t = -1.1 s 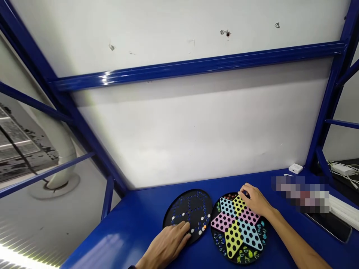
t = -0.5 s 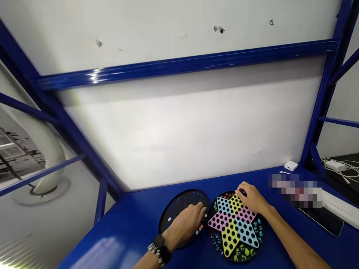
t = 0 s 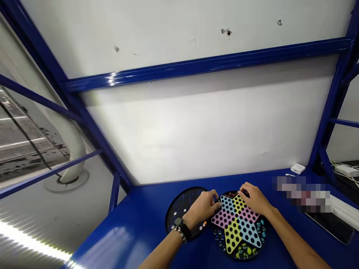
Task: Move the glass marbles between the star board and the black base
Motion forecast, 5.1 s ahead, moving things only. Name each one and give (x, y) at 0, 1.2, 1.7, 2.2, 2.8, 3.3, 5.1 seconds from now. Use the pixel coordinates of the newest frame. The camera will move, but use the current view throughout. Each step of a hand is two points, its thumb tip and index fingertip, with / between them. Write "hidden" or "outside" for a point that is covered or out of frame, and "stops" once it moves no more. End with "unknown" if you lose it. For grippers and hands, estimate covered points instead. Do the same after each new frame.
black round base with printed back: (188, 212) (188, 212) (183, 219) (229, 234) (237, 223) (240, 224) hidden
left hand: (220, 203)/(218, 202) (212, 209)/(215, 210) (189, 245)/(183, 251) (199, 199)/(197, 213) (222, 210)/(221, 199) (231, 232)/(225, 197) unknown

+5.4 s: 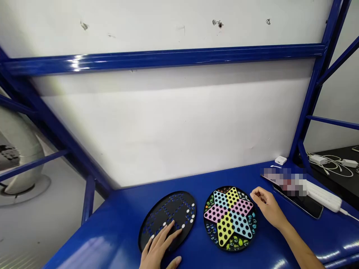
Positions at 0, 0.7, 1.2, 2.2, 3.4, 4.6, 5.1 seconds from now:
black round base with printed back: (168, 223) (178, 209) stops
left hand: (176, 252)/(180, 230) (213, 232)/(218, 224) (213, 229)/(217, 229) (213, 230)/(217, 230) (210, 232)/(212, 228) (191, 209)/(191, 219) (214, 235)/(215, 231)
right hand: (251, 193)/(254, 201) (248, 201)/(251, 207) (248, 201)/(251, 207) (248, 201)/(251, 208) (246, 203)/(251, 209) stops

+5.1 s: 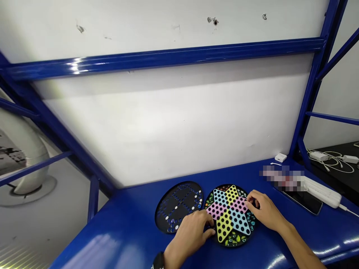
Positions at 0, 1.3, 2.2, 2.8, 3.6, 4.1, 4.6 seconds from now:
left hand: (214, 232)/(215, 228) (214, 232)/(214, 234) (189, 212)/(190, 220) (196, 192)/(198, 192) (192, 209)/(197, 201) (196, 206)/(201, 197) (196, 203)/(200, 196)

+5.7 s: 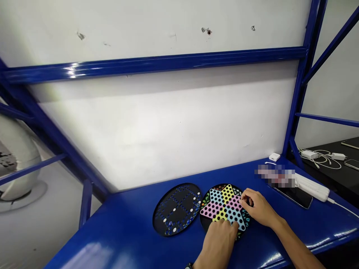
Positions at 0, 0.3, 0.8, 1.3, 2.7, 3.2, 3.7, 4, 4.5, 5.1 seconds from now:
handful of yellow glass marbles: hidden hidden hidden hidden (251, 231) (251, 240) (255, 226) (254, 226) (250, 232) (260, 220)
left hand: (230, 233)/(235, 235) (231, 235)/(235, 235) (219, 240)/(231, 238) (224, 236)/(227, 237) (223, 239)/(230, 239) (233, 218)/(235, 215) (228, 233)/(236, 236) (232, 235)/(232, 236) (234, 220)/(235, 219) (235, 232)/(238, 232)
right hand: (242, 200)/(245, 206) (242, 211)/(243, 215) (242, 237)/(240, 242) (235, 236)/(239, 238) (248, 204)/(245, 216) (239, 210)/(237, 226) (247, 204)/(248, 217) (248, 205)/(247, 218) (242, 208)/(241, 223) (255, 200)/(252, 208)

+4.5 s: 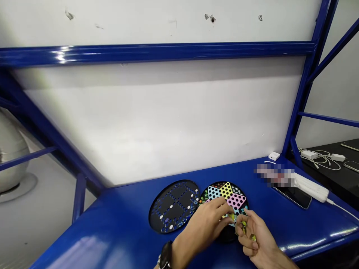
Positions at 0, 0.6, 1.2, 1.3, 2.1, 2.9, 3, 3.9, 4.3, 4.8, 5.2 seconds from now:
handful of yellow glass marbles: (248, 232) (257, 220) (244, 227) (242, 228) hidden hidden hidden hidden hidden hidden hidden
left hand: (233, 220)/(234, 218) (233, 231)/(235, 231) (243, 231)/(245, 222) (233, 225)/(236, 215) (177, 201)/(180, 203) (198, 201)/(207, 196) (198, 200)/(207, 195) (201, 196)/(203, 199) (203, 198)/(202, 199) stops
right hand: (240, 208)/(239, 222) (254, 200)/(251, 208) unknown

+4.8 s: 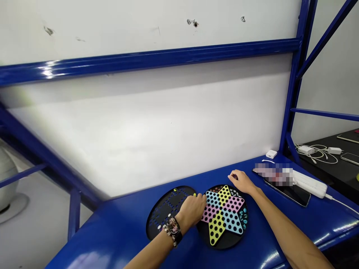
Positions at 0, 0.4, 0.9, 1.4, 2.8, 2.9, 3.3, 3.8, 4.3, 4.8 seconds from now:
round star checkers board: (222, 215) (222, 215) (222, 215) (222, 215) (222, 215) (222, 215) (222, 215) (222, 221) (222, 223) (221, 224)
left hand: (204, 203)/(202, 206) (203, 205)/(202, 207) (188, 189)/(188, 192) (200, 205)/(207, 200) (199, 206)/(205, 203) (199, 207)/(205, 206) (201, 208)/(205, 207) (202, 216)/(200, 215) (200, 220)/(192, 221) (186, 197)/(186, 198)

